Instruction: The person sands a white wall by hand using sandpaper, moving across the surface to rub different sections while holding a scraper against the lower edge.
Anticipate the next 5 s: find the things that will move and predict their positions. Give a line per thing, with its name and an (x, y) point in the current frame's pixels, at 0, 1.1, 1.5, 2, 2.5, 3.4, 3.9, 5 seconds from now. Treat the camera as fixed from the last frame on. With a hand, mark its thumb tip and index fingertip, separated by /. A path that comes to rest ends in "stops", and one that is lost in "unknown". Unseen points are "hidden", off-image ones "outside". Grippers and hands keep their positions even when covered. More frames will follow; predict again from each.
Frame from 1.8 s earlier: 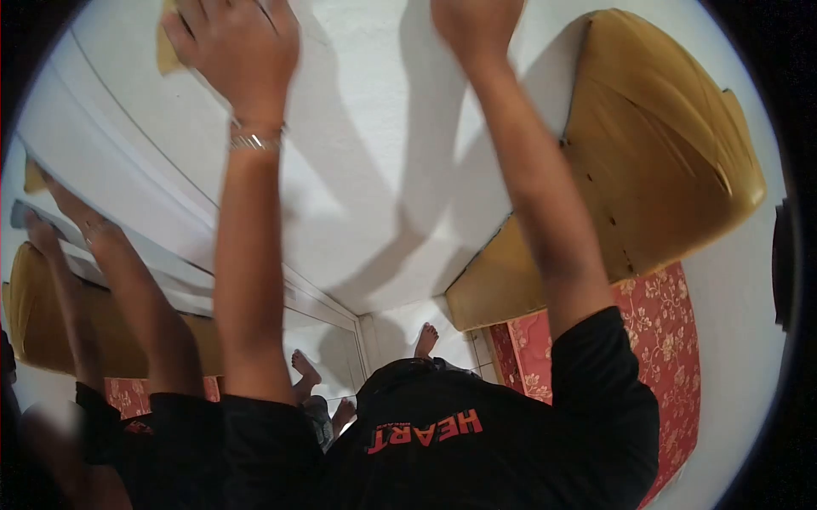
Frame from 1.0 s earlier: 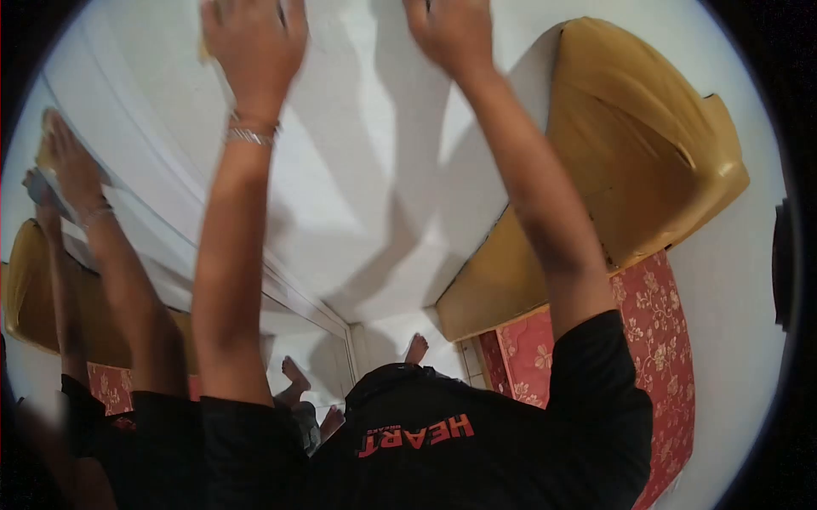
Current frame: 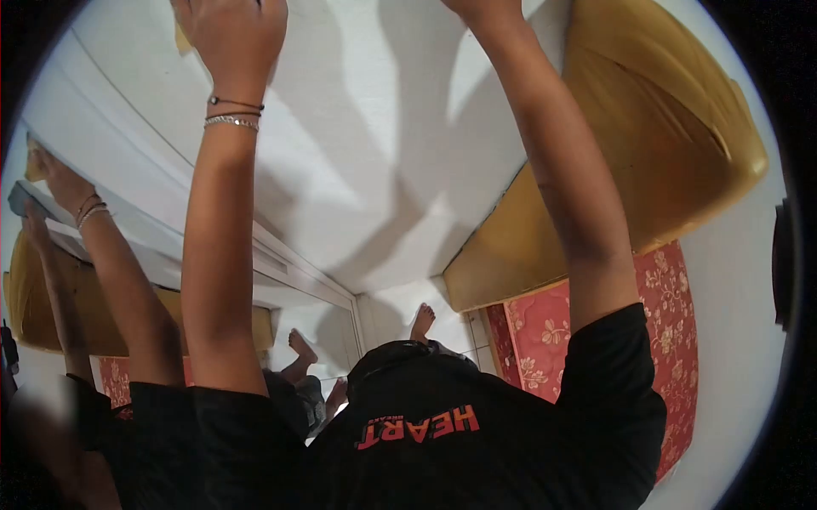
yellow-backed sandpaper with printed barcode: (184, 33) (255, 55) (331, 165) (317, 195) (177, 35) (238, 51) (282, 131) (242, 70)
yellow-backed gray sandpaper piece: hidden (473, 6) (415, 149) (502, 172) (494, 137) (452, 23) (427, 82) (439, 56)
left hand: (298, 1)/outside (310, 70)/(287, 33) (352, 182)/(344, 152) (344, 197)/(319, 181) (239, 39)/(196, 35) (305, 64)/(271, 34) (330, 141)/(295, 112) (306, 80)/(265, 59)
right hand: outside (421, 38)/outside (408, 168)/(403, 135) (483, 167)/(496, 159) (506, 7)/outside (403, 51)/(410, 12) (391, 114)/(394, 70) (394, 65)/(401, 22)

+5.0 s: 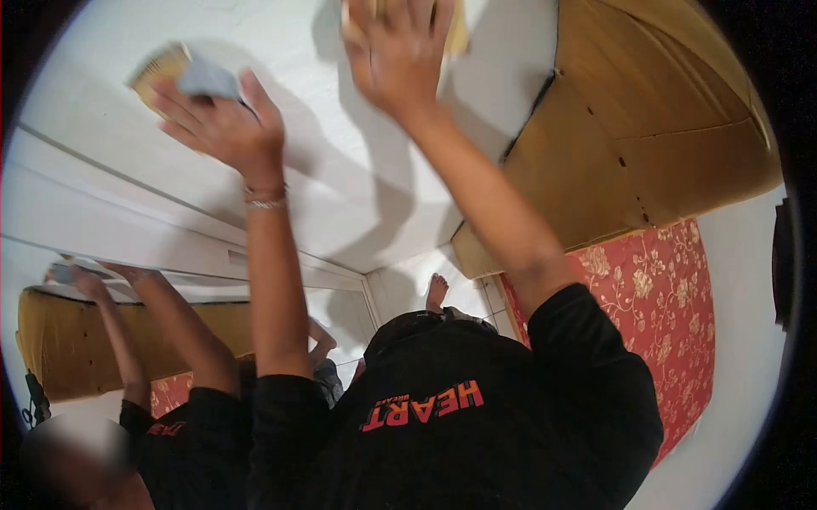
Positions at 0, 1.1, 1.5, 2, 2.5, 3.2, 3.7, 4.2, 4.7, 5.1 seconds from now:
yellow-backed sandpaper with printed barcode: (181, 84) (260, 186) (205, 65) (208, 66) (210, 65) (213, 72) stops
yellow-backed gray sandpaper piece: (408, 18) (487, 267) (476, 89) (501, 11) (488, 152) (480, 136) (452, 181) (440, 197) (485, 162) (469, 69)
left hand: (256, 75)/(205, 64) (287, 211)/(240, 206) (255, 83)/(232, 41) (259, 82)/(234, 49) (262, 84)/(234, 52) (270, 86)/(237, 52) (270, 86)/(238, 55) (270, 87)/(234, 56) stops
right hand: (355, 37)/outside (483, 272)/(485, 272) (439, 109)/(470, 85) (441, 27)/outside (495, 131)/(488, 136) (493, 114)/(480, 117) (467, 163)/(457, 161) (464, 170)/(458, 167) (463, 153)/(462, 152) (439, 97)/(463, 72)

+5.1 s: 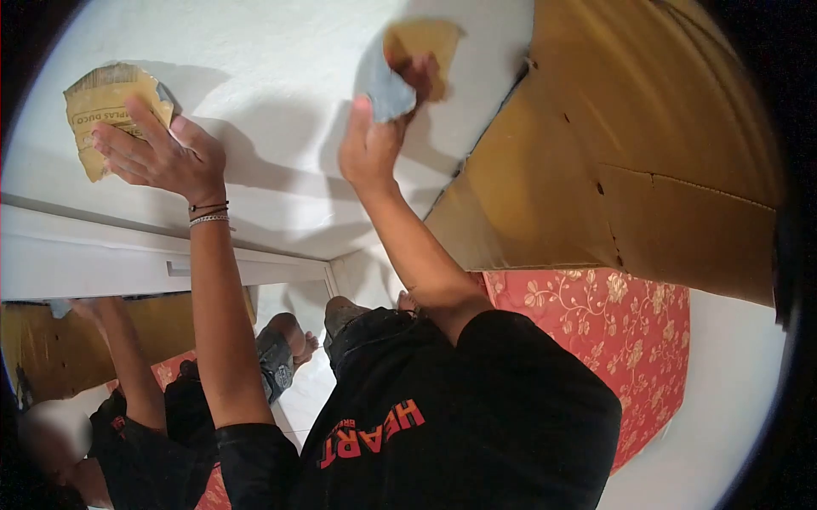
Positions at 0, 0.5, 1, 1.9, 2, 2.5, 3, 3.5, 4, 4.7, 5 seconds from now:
yellow-backed gray sandpaper piece: (411, 68) (437, 78) (457, 132) (421, 160) (378, 206) (437, 153) (458, 78) (469, 73) (460, 115) (470, 65) (463, 120)
right hand: (369, 104)/(405, 71) (392, 102)/(445, 90) (423, 140)/(428, 133) (388, 165)/(388, 160) (399, 186)/(392, 183) (404, 162)/(409, 155) (412, 105)/(439, 81) (422, 103)/(421, 97) (424, 131)/(429, 122) (425, 89)/(442, 70) (433, 122)/(442, 117)

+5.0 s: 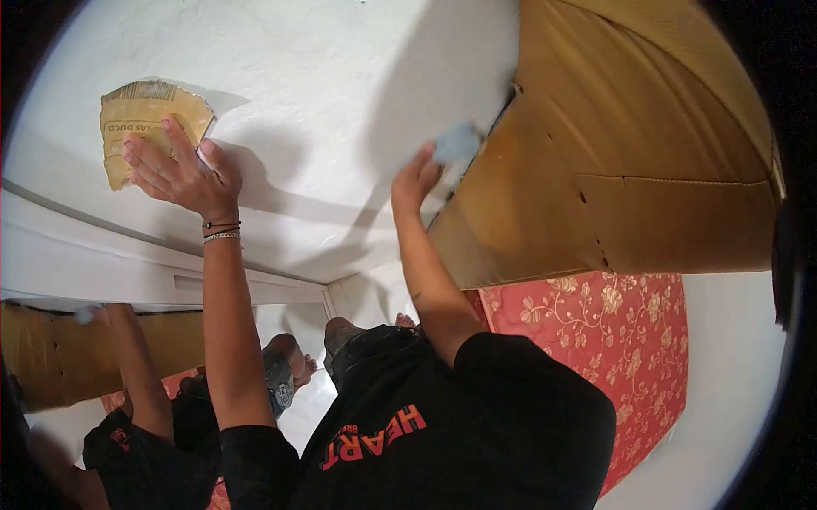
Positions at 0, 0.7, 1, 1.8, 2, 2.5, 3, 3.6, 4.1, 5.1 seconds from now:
yellow-backed sandpaper with printed barcode: (152, 129) (154, 130) (153, 131) (151, 132) (152, 131) (118, 103) (122, 104) stops
yellow-backed gray sandpaper piece: (456, 144) (441, 184) (456, 55) (427, 94) (412, 209) (407, 130) (375, 88) (404, 138) (398, 217) (424, 161)
left hand: (207, 139)/(169, 112) (206, 141)/(170, 113) (207, 142)/(172, 113) (206, 141)/(171, 112) (208, 141)/(170, 113) (183, 111)/(137, 83) (185, 124)/(143, 89) unknown
right hand: (428, 147)/(437, 142) (419, 174)/(423, 171) (398, 79)/(446, 62) (383, 118)/(410, 97) (411, 188)/(408, 183) (366, 149)/(395, 137) (328, 129)/(383, 108) (359, 162)/(376, 147) (383, 206)/(374, 202) (388, 171)/(388, 165)

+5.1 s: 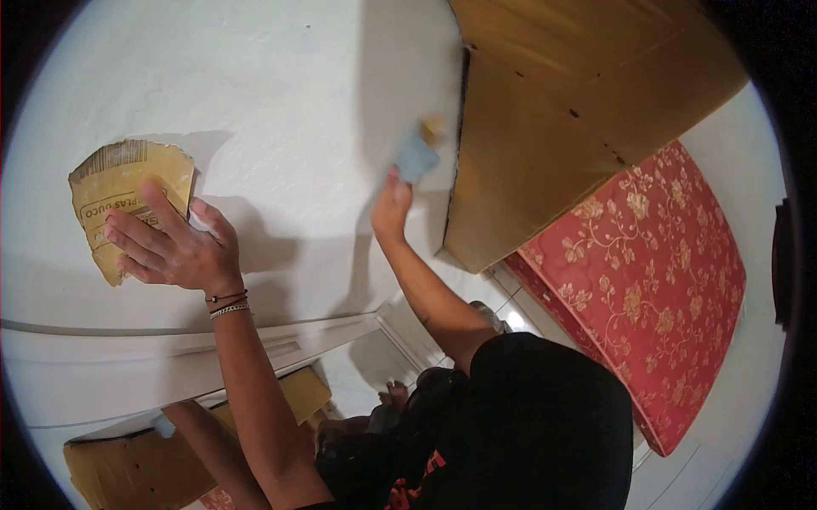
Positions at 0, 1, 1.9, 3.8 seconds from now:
yellow-backed gray sandpaper piece: (419, 152) (420, 157) (368, 138) hidden
right hand: (391, 175)/(388, 170) (389, 175)/(379, 176) (345, 177)/(348, 161) unknown

